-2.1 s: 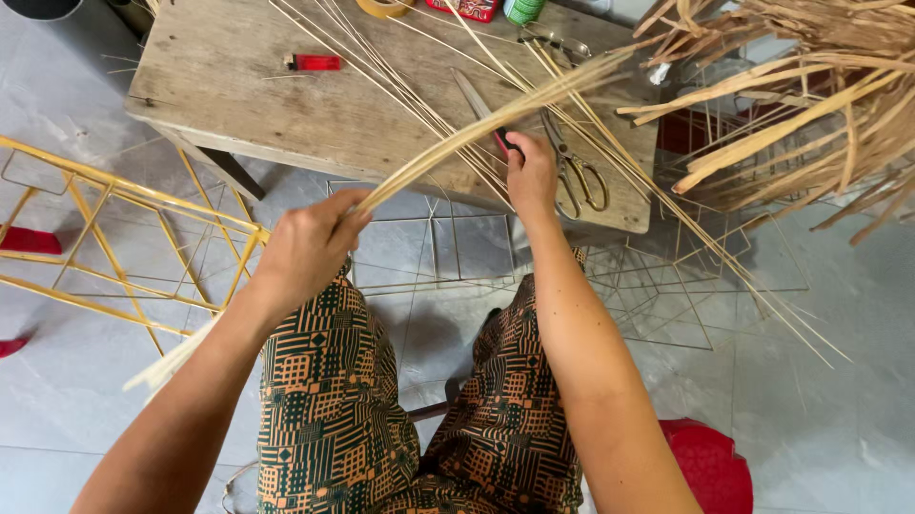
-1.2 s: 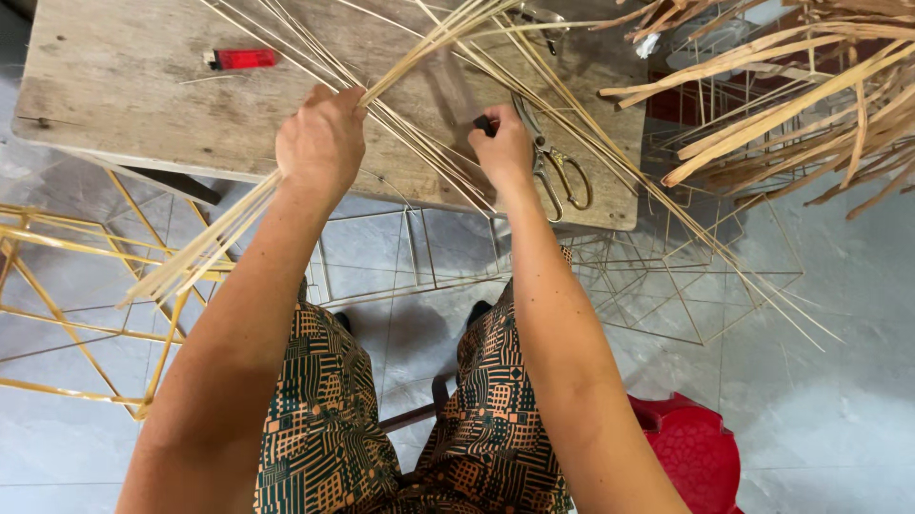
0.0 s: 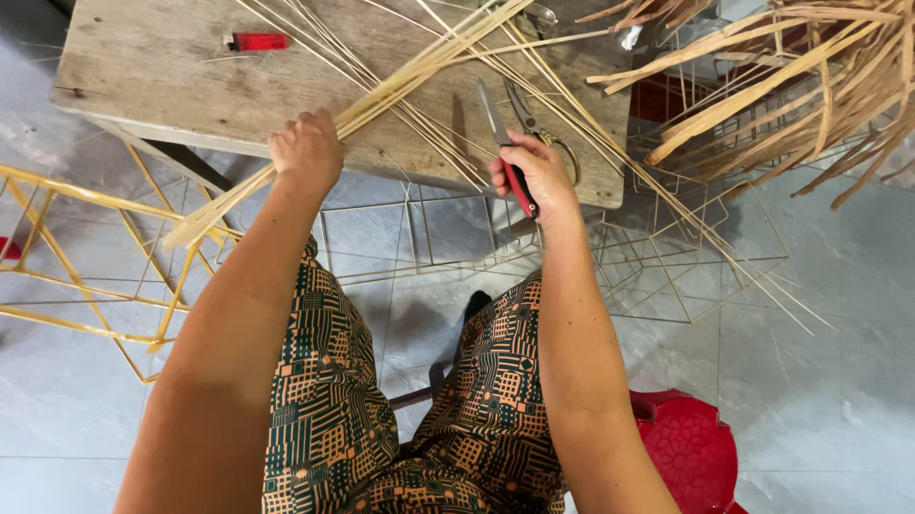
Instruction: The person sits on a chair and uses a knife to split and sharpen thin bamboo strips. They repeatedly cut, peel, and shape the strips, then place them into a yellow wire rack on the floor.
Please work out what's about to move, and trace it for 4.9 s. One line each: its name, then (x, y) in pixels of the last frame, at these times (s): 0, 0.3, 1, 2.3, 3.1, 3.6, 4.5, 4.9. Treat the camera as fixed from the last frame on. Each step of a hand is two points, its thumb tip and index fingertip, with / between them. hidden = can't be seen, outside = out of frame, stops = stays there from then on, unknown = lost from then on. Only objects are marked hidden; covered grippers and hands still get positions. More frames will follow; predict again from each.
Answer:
bundle of bamboo strips: (365, 110) (371, 107) (369, 102) (350, 124) stops
knife with black and red handle: (506, 147) (513, 153) (533, 151) (516, 254) (501, 329) (385, 479) outside outside
thin bamboo strip: hidden hidden hidden (329, 231) (261, 435) (388, 479) outside outside
left hand: (335, 146)/(321, 126) (343, 144)/(321, 121) (330, 110)/(326, 111) (254, 333)/(252, 313) outside/(118, 513) outside/(385, 507) outside/(335, 507) (346, 510)/(331, 509)
right hand: (508, 150)/(503, 135) (513, 154)/(512, 138) (532, 154)/(529, 147) (497, 232)/(474, 208) (472, 303)/(438, 286) (337, 506)/(332, 474) outside/(379, 453) outside/(364, 476)

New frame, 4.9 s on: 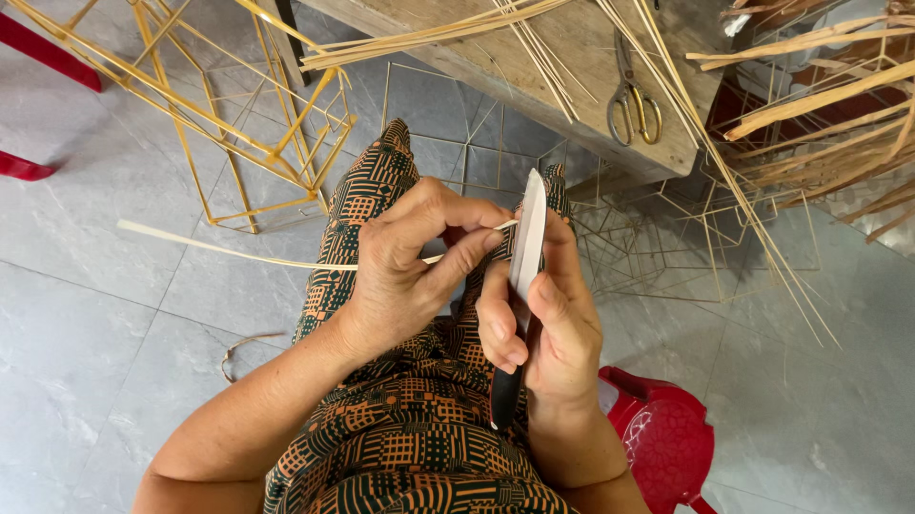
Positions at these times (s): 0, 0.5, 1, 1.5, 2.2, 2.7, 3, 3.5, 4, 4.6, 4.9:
knife with black and red handle: (519, 297) (518, 297) (520, 300) (523, 299) (527, 295) (539, 291) (517, 292) (519, 305) (484, 274) (454, 285) (488, 271)
thin bamboo strip: (336, 267) (350, 258) (347, 248) (352, 231) (354, 232) (356, 252) (350, 253) (308, 233) (561, 134) (477, 167) (534, 117)
left hand: (497, 239)/(498, 219) (498, 233)/(496, 219) (500, 233)/(499, 219) (503, 235)/(505, 223) (495, 237)/(500, 216) (486, 248)/(497, 229) (494, 229)/(498, 209) (579, 180)/(560, 158) (627, 113)/(593, 19) (610, 42)/(597, 61) (546, 82)/(551, 31)
right hand: (548, 275)/(524, 210) (544, 279)/(526, 211) (545, 282)/(527, 210) (550, 282)/(532, 215) (559, 268)/(538, 195) (567, 263)/(546, 199) (536, 257)/(517, 197) (531, 246)/(500, 194) (477, 226)/(456, 198) (434, 242)/(415, 218) (477, 223)/(458, 197)

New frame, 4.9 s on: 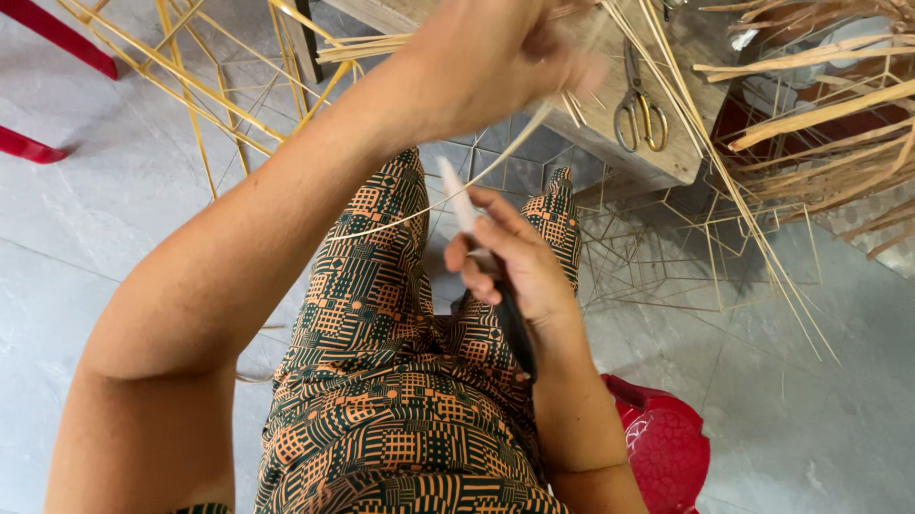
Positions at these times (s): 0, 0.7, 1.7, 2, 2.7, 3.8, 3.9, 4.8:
knife with black and red handle: (489, 268) (461, 281) (496, 284) (472, 282) (431, 247) (441, 263) (442, 262) (454, 270)
thin bamboo strip: (540, 117) (518, 96) (458, 85) (442, 108) (435, 82) (139, 74) (132, 73) (232, 81)
thin bamboo strip: hidden hidden (440, 144) (435, 148) (366, 91) (154, 32) (150, 25) (213, 147)
left hand: (554, 82)/(561, 32) (581, 27)/(579, 59) (461, 77)/(469, 71) (444, 118)/(450, 108) (409, 165)/(406, 147) (167, 79)/(160, 71) (162, 76)/(155, 68) (233, 132)/(225, 119)
right hand: (480, 220)/(461, 194) (448, 237)/(430, 217) (486, 253)/(467, 251) (446, 256)/(438, 256) (396, 230)/(393, 214) (415, 234)/(399, 228) (417, 235)/(401, 228) (429, 238)/(415, 232)

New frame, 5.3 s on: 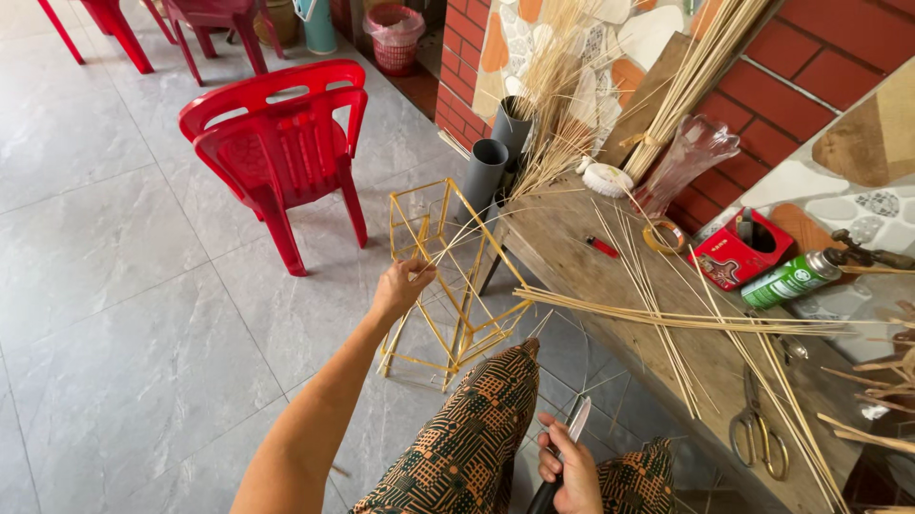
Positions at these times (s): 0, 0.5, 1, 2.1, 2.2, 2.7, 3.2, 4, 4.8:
knife with black and red handle: (559, 465) (564, 472) (565, 462) (596, 479) (611, 486) (674, 491) (609, 483) (607, 494) outside
thin bamboo strip: (450, 246) (454, 238) (568, 225) (587, 296) (541, 307) (422, 340) (392, 429) (455, 423) (519, 426)
thin bamboo strip: (419, 271) (420, 269) (441, 258) stops
left hand: (433, 274)/(430, 267) (436, 258)/(439, 253) (495, 296)/(496, 292) (584, 374)/(579, 361) (563, 361)/(553, 349) (469, 401)/(463, 417) (565, 462)/(569, 431) (576, 440)/(581, 433) (490, 428)/(499, 424)
right hand: (555, 428)/(543, 418) (561, 434)/(550, 426) (559, 429)/(548, 419) (572, 452)/(563, 450) (587, 457)/(580, 455) (645, 467)/(639, 458) (572, 453)/(568, 448) (610, 473)/(606, 419) outside/(740, 462)

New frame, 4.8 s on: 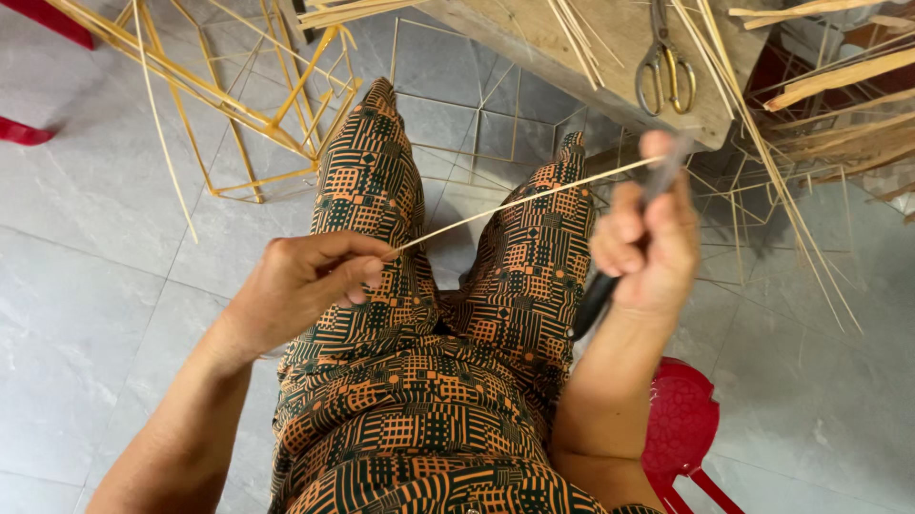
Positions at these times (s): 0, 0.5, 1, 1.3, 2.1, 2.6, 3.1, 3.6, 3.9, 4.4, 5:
knife with black and red handle: (632, 236) (653, 224) (615, 234) (491, 268) (542, 239) (553, 244) (508, 271) (503, 268) (575, 245) (493, 285) (519, 296)
thin bamboo strip: (407, 246) (447, 235) (395, 226) (466, 223) (489, 234) (423, 272) (471, 235) (453, 246) (401, 249) (473, 233) (303, 328)
left hand: (378, 265)/(390, 252) (437, 249)/(451, 242) (369, 242)/(385, 230) (403, 253)/(414, 240) (419, 277)/(424, 270) (396, 292)/(414, 274) (449, 247)/(456, 234) (423, 265)/(429, 252) (359, 271)/(371, 252) (465, 252)/(471, 242) (469, 245)/(480, 221)
right hand: (672, 203)/(653, 148) (705, 200)/(687, 146) (646, 223)/(606, 159) (476, 250)/(457, 205) (526, 220)/(530, 199) (540, 226)/(548, 182) (490, 258)/(499, 212) (487, 255)/(494, 222) (576, 214)/(587, 167) (487, 274)/(472, 214) (535, 273)/(512, 197)

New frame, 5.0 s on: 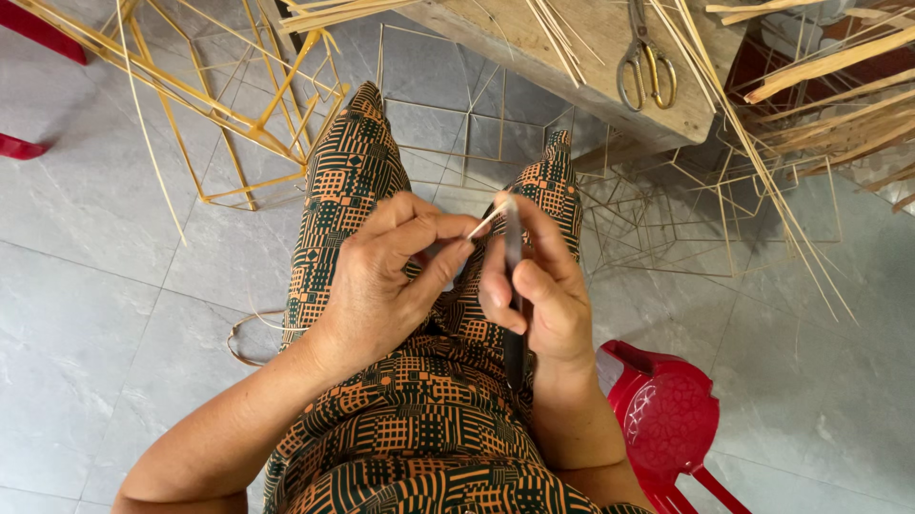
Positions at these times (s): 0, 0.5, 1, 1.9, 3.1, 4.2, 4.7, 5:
knife with black and red handle: (513, 293) (508, 304) (503, 305) (502, 306) (496, 302) (493, 301) (458, 318) (480, 289)
thin bamboo strip: (300, 328) (284, 328) (281, 332) (295, 327) (302, 322) (473, 190) (586, 28) (497, 147)
left hand: (463, 244)/(474, 220) (474, 239)/(484, 210) (472, 240)/(483, 204) (472, 234)/(481, 201) (464, 218)/(467, 199) (458, 205)/(444, 154) (552, 72)/(518, 82) unknown
right hand: (529, 270)/(505, 195) (535, 274)/(507, 204) (526, 275)/(506, 203) (523, 275)/(505, 201) (515, 261)/(496, 192) (502, 251)/(480, 190) (424, 247)/(406, 225) (463, 225)/(441, 191)

